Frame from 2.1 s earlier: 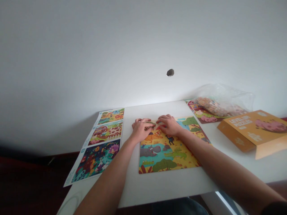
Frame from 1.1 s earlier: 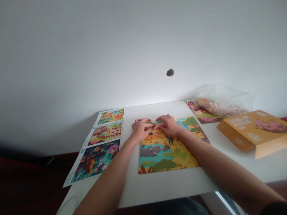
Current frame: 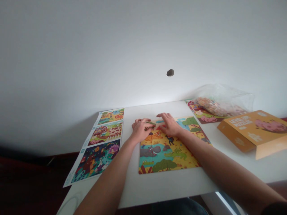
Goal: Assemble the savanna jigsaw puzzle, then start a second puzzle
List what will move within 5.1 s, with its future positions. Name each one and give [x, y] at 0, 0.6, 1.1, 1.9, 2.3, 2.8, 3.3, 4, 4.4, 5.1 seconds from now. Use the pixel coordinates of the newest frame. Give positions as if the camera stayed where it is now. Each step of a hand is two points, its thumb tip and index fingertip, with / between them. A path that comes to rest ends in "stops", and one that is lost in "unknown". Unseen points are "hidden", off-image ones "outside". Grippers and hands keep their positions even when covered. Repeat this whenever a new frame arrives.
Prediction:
savanna jigsaw puzzle: [173, 145] [173, 145] [173, 145] [172, 145] [172, 141] [168, 135] [169, 134] [168, 133] stops
left hand: [151, 127]/[155, 126] [151, 128]/[155, 126] [161, 134]/[160, 124] [163, 134]/[159, 123] [162, 132]/[155, 122] [160, 125]/[154, 116] [163, 129]/[160, 119] [160, 128]/[157, 118] unknown
right hand: [162, 126]/[157, 118] [162, 127]/[156, 119] [162, 125]/[156, 122] [167, 130]/[165, 120] [173, 131]/[173, 120] [170, 123]/[171, 114] [169, 123]/[168, 114] [184, 118]/[185, 111] [183, 118]/[183, 112] [166, 127]/[169, 117]

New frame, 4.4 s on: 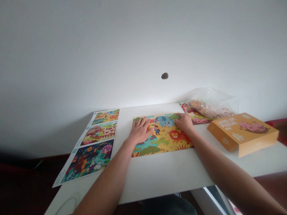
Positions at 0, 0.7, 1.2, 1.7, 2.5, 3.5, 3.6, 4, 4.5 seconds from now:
savanna jigsaw puzzle: [161, 134] [160, 133] [159, 133] [160, 133] [160, 133] [160, 133] [159, 134] [162, 142] [168, 150]
orange puzzle box: [243, 132] [243, 132] [243, 132] [243, 132] hidden [138, 107] [135, 106] [132, 101] [132, 101]
right hand: [176, 119]/[177, 114] [159, 128]/[163, 118] [176, 123]/[175, 119] [244, 139]/[220, 118] unknown

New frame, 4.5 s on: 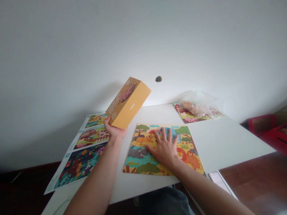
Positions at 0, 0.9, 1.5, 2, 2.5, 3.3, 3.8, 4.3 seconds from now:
savanna jigsaw puzzle: [163, 149] [170, 150] [176, 150] [178, 151] [192, 151] [223, 143] [227, 140] [226, 144]
orange puzzle box: [128, 103] [129, 103] [131, 104] [130, 104] [132, 104] [135, 103] [142, 107] [149, 112]
left hand: [108, 116]/[117, 109] [109, 116]/[116, 109] [110, 116]/[117, 110] [110, 117]/[117, 110] [110, 117]/[118, 110] [112, 116]/[119, 110] [121, 115]/[124, 109] [128, 116]/[129, 111]

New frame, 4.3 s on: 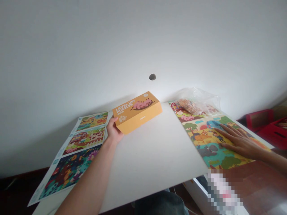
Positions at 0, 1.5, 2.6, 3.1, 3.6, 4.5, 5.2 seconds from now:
orange puzzle box: [137, 112] [209, 131] [209, 131] [209, 131] [209, 131] [220, 128] [204, 111]
clear plastic bag: [196, 103] [196, 103] [190, 105] [176, 99] [149, 126] [143, 120] [145, 121]
empty clear plastic bag: [202, 99] hidden [130, 116] [137, 113] [128, 124] [178, 95] [178, 95]
pile of loose puzzle pieces: [191, 107] [191, 107] [189, 107] [176, 103] [147, 131] [142, 126] [144, 127]
left hand: [118, 118]/[120, 112] [142, 125]/[141, 116] [141, 120]/[143, 122] [139, 122]/[140, 122] [140, 123]/[142, 115] [130, 119]/[124, 115] [134, 120]/[128, 116]

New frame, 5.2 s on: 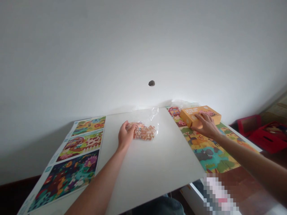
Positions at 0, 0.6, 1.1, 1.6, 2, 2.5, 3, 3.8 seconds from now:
orange puzzle box: [200, 116] [193, 110] stops
clear plastic bag: [145, 125] [144, 125] [144, 124] [141, 123] [146, 119] [148, 128] [149, 130] [147, 131]
pile of loose puzzle pieces: [143, 131] [144, 131] [144, 132] [147, 128] [154, 125] [158, 127] [154, 130] [148, 131]
left hand: [134, 125]/[127, 121] [134, 125]/[129, 121] [133, 126]/[130, 123] [136, 124]/[133, 127] [134, 129]/[137, 123] [131, 124]/[130, 123] [147, 135]/[148, 131] [146, 133]/[145, 125]
right hand: [193, 126]/[195, 114] [182, 118]/[186, 108] [154, 128]/[155, 129] [161, 119]/[158, 121] [159, 122]/[155, 122] [158, 121]/[157, 125] [158, 123]/[155, 129] [155, 127]/[155, 134]

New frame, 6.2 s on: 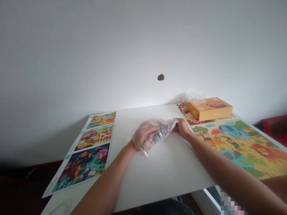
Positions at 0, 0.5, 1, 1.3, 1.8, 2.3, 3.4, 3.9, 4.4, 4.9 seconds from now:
clear plastic bag: [153, 135] [149, 137] [149, 136] [149, 137] [152, 139] [152, 140] [151, 140] [154, 137] [169, 123] [169, 117]
pile of loose puzzle pieces: [157, 133] [155, 132] [153, 132] [153, 133] [153, 134] [152, 136] [151, 138] [149, 140] [143, 139] [142, 138]
left hand: [157, 138]/[161, 130] [159, 142]/[159, 129] [158, 139]/[157, 126] [159, 137]/[157, 127] [158, 138]/[160, 127] [158, 138]/[160, 125] [157, 140]/[161, 128] [156, 140]/[160, 132] [150, 136]/[152, 131] [145, 126]/[146, 119]
right hand: [171, 123]/[168, 124] [161, 133]/[162, 128] [162, 130]/[164, 126] [163, 129]/[166, 125] [166, 124]/[166, 119] [161, 125]/[163, 127] [163, 123]/[166, 128] [168, 119]/[171, 123] [183, 110]/[184, 115] [190, 108]/[189, 110]

